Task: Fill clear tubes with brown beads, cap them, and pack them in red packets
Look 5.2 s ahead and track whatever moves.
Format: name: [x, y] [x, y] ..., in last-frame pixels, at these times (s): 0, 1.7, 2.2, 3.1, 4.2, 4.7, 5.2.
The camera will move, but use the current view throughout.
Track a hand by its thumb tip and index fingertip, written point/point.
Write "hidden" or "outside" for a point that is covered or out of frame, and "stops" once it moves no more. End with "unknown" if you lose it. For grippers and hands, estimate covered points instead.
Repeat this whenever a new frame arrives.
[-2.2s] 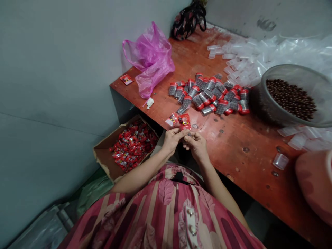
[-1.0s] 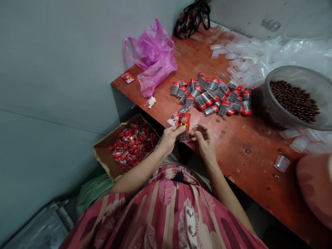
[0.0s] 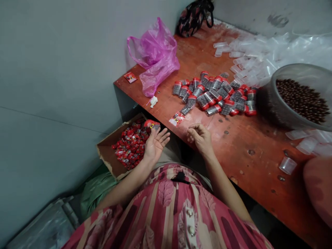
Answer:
red printed packet: [177, 119] [178, 123] [182, 119] [186, 119] [190, 118] [187, 120] [184, 119]
red-capped tube of beads: [213, 110] hidden [190, 133] [191, 133] [193, 135] [191, 133] [186, 129]
left hand: [158, 128]/[164, 129] [182, 121]/[179, 126] [184, 117]/[182, 121] [187, 118]/[186, 123] [193, 126]/[194, 128] [193, 127]/[193, 130] [190, 126]/[189, 129]

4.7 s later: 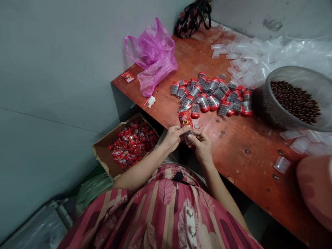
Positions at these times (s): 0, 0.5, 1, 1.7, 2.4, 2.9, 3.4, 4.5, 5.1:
red printed packet: [185, 120] [182, 118] [160, 123] hidden hidden hidden hidden hidden hidden
red-capped tube of beads: [188, 133] [184, 129] [164, 129] hidden hidden hidden hidden hidden hidden
pink plastic bag: [154, 56] [154, 56] [154, 56] [154, 56] [154, 56] [161, 62] [157, 58] stops
red printed packet: [128, 77] [128, 77] [128, 77] [128, 77] [128, 77] [128, 77] [131, 78] [134, 80] [151, 96]
left hand: [191, 126]/[191, 130] [188, 126]/[187, 129] [166, 131]/[168, 131] [154, 158]/[153, 157] [152, 151]/[153, 150] [143, 90]/[144, 86] [128, 76]/[126, 73] [134, 82]/[132, 77] [154, 98]/[153, 99]
right hand: [189, 135]/[191, 134] [187, 137]/[189, 131] [183, 135]/[187, 131] [172, 121]/[175, 117] [154, 106]/[151, 97] [162, 76]/[168, 77] [144, 82]/[145, 82] [157, 114]/[156, 116] [186, 136]/[183, 136]

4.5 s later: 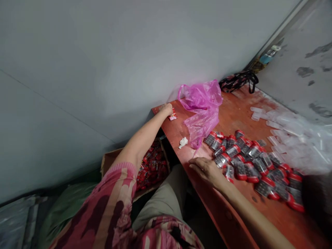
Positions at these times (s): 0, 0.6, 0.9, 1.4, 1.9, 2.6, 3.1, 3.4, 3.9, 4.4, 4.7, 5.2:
red printed packet: [172, 114] [190, 142] [243, 220] [250, 227] [250, 227] [250, 227] [250, 227] [250, 227] [250, 227] [251, 221] [256, 214] [266, 219]
left hand: [173, 116]/[171, 110] [193, 146]/[190, 146] [245, 220]/[251, 214] [214, 162]/[213, 155] [184, 142]/[184, 140] [185, 151]/[184, 150] [230, 226]/[220, 212] [252, 238]/[255, 222] [252, 226]/[253, 221] [249, 218]/[249, 213] [255, 210]/[256, 207] [278, 230]/[263, 224]
right hand: [192, 165]/[188, 164] [224, 214]/[217, 209] outside/[261, 247] outside outside outside outside outside outside [260, 239]/[256, 222] [272, 229]/[268, 214] [277, 229]/[269, 210]

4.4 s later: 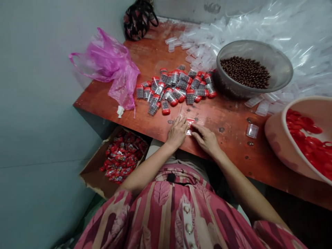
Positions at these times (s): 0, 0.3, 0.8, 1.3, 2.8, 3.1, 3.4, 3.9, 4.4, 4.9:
red printed packet: [190, 127] [190, 120] [187, 117] [177, 116] [182, 122] [176, 121] [175, 129] [178, 130] [171, 119] [177, 114]
red-capped tube of beads: [190, 98] [190, 98] [190, 98] [189, 96] [191, 102] [191, 102] [191, 102] [192, 103] [193, 119] [187, 127]
left hand: [189, 126]/[190, 122] [188, 118]/[190, 116] [188, 117]/[189, 121] [181, 112]/[178, 119] unknown
right hand: [193, 131]/[190, 124] [196, 120]/[194, 114] [189, 117]/[189, 111] [186, 98]/[191, 92] [184, 119]/[187, 116] [179, 117]/[181, 113] [177, 124]/[180, 120] [196, 103]/[197, 101] [192, 121]/[193, 120] [185, 133]/[188, 130]

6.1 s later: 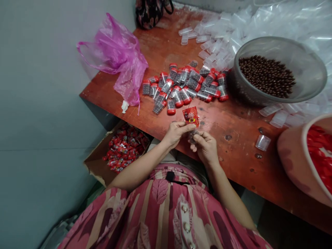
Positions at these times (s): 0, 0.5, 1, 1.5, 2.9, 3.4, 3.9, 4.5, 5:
red printed packet: [191, 118] [188, 118] [186, 120] [183, 126] hidden hidden hidden hidden hidden
red printed packet: [193, 122] [193, 122] [193, 122] [193, 122] [194, 122] [193, 123] [184, 117] [180, 118] [185, 117]
red-capped tube of beads: [223, 93] [223, 93] [223, 93] [223, 93] [223, 93] [223, 93] [220, 103] [196, 133] [192, 133]
left hand: [196, 126]/[194, 129] [195, 126]/[193, 130] [192, 128]/[191, 132] [187, 132]/[186, 139] [193, 125]/[194, 118] [195, 123]/[192, 127] [184, 118]/[183, 121] [180, 114]/[179, 120] [186, 117]/[184, 121]
right hand: [193, 135]/[194, 136] [191, 135]/[193, 135] [188, 136]/[190, 136] [187, 138]/[191, 135] [202, 123]/[205, 117] [207, 107]/[205, 105] [224, 107]/[226, 105] [195, 139]/[196, 138] [191, 139]/[192, 138]

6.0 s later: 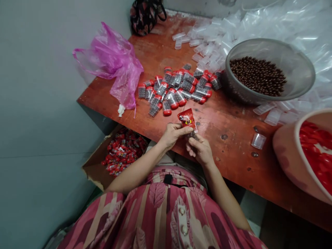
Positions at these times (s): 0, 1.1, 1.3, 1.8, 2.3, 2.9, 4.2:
red printed packet: [187, 120] [128, 132] hidden hidden hidden hidden hidden
red-capped tube of beads: [190, 133] [131, 134] hidden hidden hidden hidden hidden
red printed packet: [188, 124] [188, 124] [188, 124] [192, 124] [188, 124] [176, 122] [174, 120]
red-capped tube of beads: [199, 98] [199, 98] [199, 98] [199, 98] [199, 98] [200, 94] [186, 131]
left hand: [193, 128]/[191, 130] [136, 138]/[150, 133] [169, 137]/[169, 128] [190, 127]/[190, 122] [190, 127]/[188, 120] [180, 120]/[178, 126] [175, 116]/[176, 120]
right hand: [188, 137]/[188, 141] [186, 135]/[187, 138] [197, 131]/[196, 135] [203, 129]/[202, 133] [192, 123]/[195, 116] [201, 96]/[198, 90] [185, 138]/[188, 136]

